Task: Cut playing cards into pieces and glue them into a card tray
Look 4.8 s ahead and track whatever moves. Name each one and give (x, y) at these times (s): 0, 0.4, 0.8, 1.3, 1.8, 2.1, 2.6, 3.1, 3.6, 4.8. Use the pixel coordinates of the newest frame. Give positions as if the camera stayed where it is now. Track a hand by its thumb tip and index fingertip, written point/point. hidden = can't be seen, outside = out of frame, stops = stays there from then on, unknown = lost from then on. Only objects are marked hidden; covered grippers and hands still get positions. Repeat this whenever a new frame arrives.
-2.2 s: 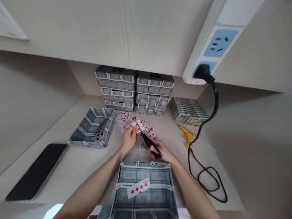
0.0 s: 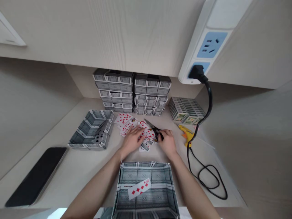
left hand: (145, 137)/(146, 131) (146, 138)/(147, 130) (144, 135)/(146, 129) (145, 133)/(147, 133) (148, 141)/(147, 132) (147, 139)/(144, 136) (147, 136)/(144, 139) (147, 136)/(146, 140) (147, 139)/(147, 134) (148, 135)/(144, 138)
right hand: (160, 135)/(158, 131) (150, 138)/(148, 130) (151, 139)/(148, 129) (147, 140)/(148, 129) (148, 141)/(146, 132) (145, 143)/(145, 137) (147, 140)/(144, 142) (146, 141)/(143, 142) (151, 137)/(147, 142) (149, 138)/(147, 138)

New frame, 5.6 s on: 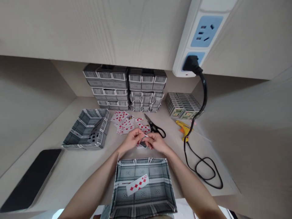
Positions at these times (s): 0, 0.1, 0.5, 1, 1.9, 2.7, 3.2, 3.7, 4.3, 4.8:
red diamond playing card: (145, 136) (146, 136) (145, 136) (145, 136) (143, 135) (144, 131) (138, 126) (134, 123) stops
left hand: (146, 135)/(143, 138) (146, 134)/(142, 138) (145, 135)/(142, 142) (144, 132)/(141, 143) (141, 131)/(140, 134) (142, 131)/(142, 135) (137, 126)/(135, 132) (134, 123)/(133, 129) stops
right hand: (143, 138)/(146, 144) (144, 138)/(145, 143) (144, 139)/(143, 144) (143, 139)/(142, 144) (146, 134)/(142, 138) (148, 132)/(147, 135) (156, 134)/(157, 124) (161, 129)/(157, 122) (165, 138)/(155, 120) unknown

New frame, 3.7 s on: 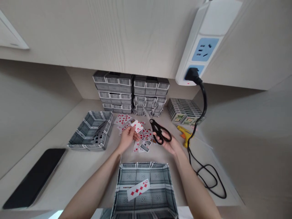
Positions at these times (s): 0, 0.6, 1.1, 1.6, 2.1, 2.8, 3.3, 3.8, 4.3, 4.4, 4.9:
black-handled scissors: (157, 128) (157, 129) (154, 134) (151, 139) stops
right hand: (163, 133)/(159, 126) (167, 142)/(157, 124) unknown

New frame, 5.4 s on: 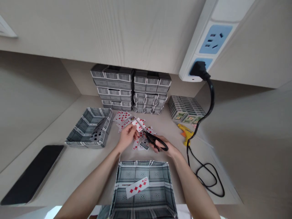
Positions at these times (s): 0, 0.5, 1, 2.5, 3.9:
black-handled scissors: (151, 137) (150, 137) (150, 138) (154, 131) (155, 127)
left hand: (138, 126)/(136, 132) (137, 126)/(135, 131) (137, 126)/(136, 132) (139, 127)/(137, 133) (129, 128)/(129, 121)
right hand: (156, 142)/(151, 144) (154, 144)/(149, 143) (153, 144)/(148, 142) (152, 138)/(153, 129) (158, 133)/(159, 125)

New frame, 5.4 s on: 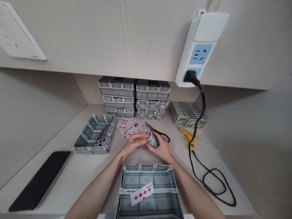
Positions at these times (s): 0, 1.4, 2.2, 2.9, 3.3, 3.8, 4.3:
right hand: (148, 144)/(152, 132) (151, 140)/(150, 134) (151, 139)/(150, 141) (150, 139)/(152, 143) (151, 140)/(152, 143) (151, 140)/(153, 144) (153, 138)/(153, 141)

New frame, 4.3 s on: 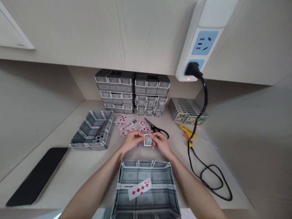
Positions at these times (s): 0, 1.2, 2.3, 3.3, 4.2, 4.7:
red hearts playing card: (148, 140) (147, 138) (148, 138) (149, 137) (148, 136) (145, 129)
left hand: (147, 138)/(145, 138) (146, 138)/(144, 137) (146, 138)/(144, 137) (147, 137)/(145, 138) (143, 133)/(144, 136) (140, 129)/(141, 132)
right hand: (151, 135)/(151, 138) (149, 136)/(152, 145) (149, 137)/(151, 147) (144, 143)/(148, 136) (153, 135)/(147, 139) (157, 132)/(155, 136)

